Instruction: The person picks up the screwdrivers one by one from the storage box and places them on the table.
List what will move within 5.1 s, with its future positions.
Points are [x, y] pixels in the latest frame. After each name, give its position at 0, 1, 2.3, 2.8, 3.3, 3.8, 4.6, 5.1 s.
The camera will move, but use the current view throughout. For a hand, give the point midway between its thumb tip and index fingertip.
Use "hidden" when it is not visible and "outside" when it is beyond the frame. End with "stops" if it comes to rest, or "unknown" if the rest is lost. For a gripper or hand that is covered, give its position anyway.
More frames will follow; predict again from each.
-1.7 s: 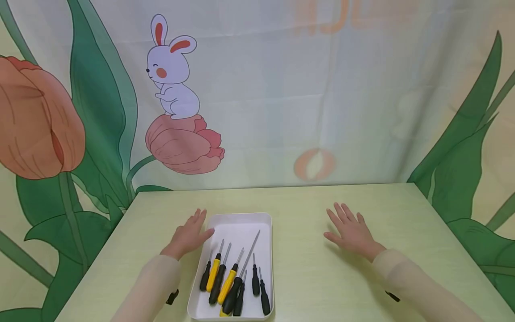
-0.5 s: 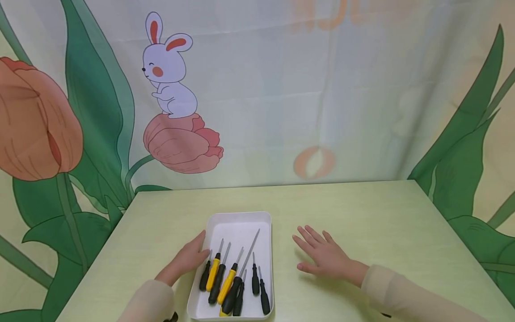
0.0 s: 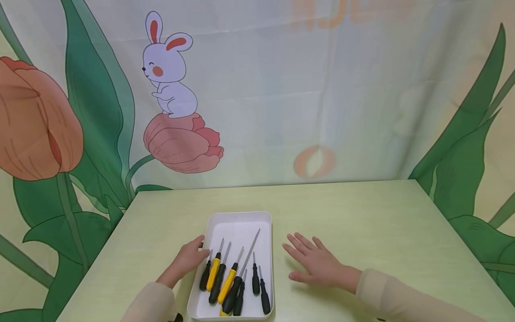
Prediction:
small black screwdriver: [264, 295] [264, 295] [264, 295] [265, 302] [265, 305] [265, 305] [260, 289] [258, 279]
right hand: [278, 248] [261, 263] [254, 270] [254, 270] [255, 275] [254, 274] [251, 268] [250, 260]

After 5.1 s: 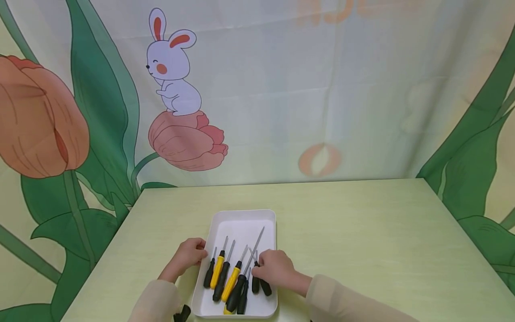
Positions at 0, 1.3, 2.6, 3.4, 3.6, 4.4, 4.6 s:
small black screwdriver: [262, 278] [271, 250] [295, 246] [295, 253] stops
right hand: [254, 259] [262, 237] [282, 235] stops

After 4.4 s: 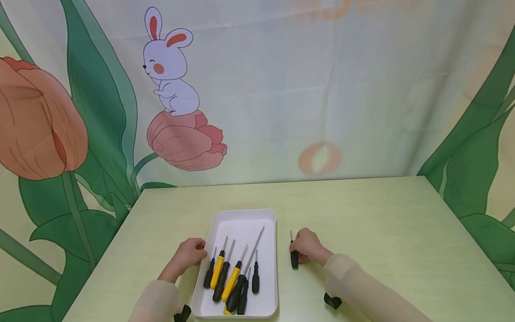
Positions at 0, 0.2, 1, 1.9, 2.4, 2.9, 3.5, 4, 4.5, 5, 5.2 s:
right hand: [284, 238] [284, 238] [285, 237] [286, 242] [275, 245] [262, 248] [251, 250] [247, 253] [248, 257] stops

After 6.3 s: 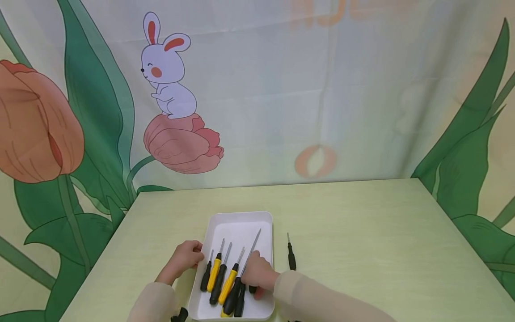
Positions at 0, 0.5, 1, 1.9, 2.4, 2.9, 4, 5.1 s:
small black screwdriver: [253, 284] [251, 278] [250, 267] [260, 251] [270, 244] [282, 240] [297, 246] [300, 252]
right hand: [246, 259] [245, 255] [246, 250] [254, 239] [262, 233] [273, 230] [286, 237] [288, 242]

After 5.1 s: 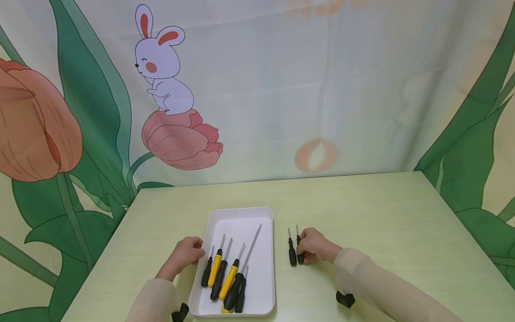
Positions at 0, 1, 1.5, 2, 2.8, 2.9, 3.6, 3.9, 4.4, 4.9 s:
right hand: [288, 238] [289, 239] [289, 238] [290, 236] [292, 226] [291, 225] [285, 224] [281, 225] [275, 228] [268, 234]

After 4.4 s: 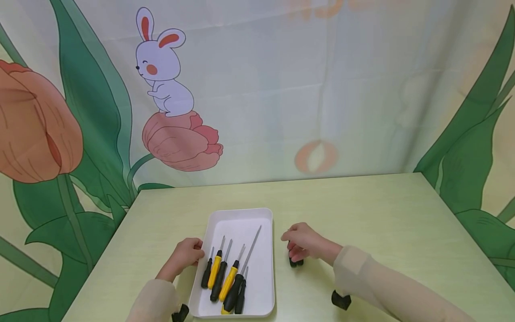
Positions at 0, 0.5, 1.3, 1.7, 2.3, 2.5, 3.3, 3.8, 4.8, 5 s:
right hand: [275, 229] [268, 235] [253, 246] [246, 252] [243, 263] [242, 265] [239, 273] stops

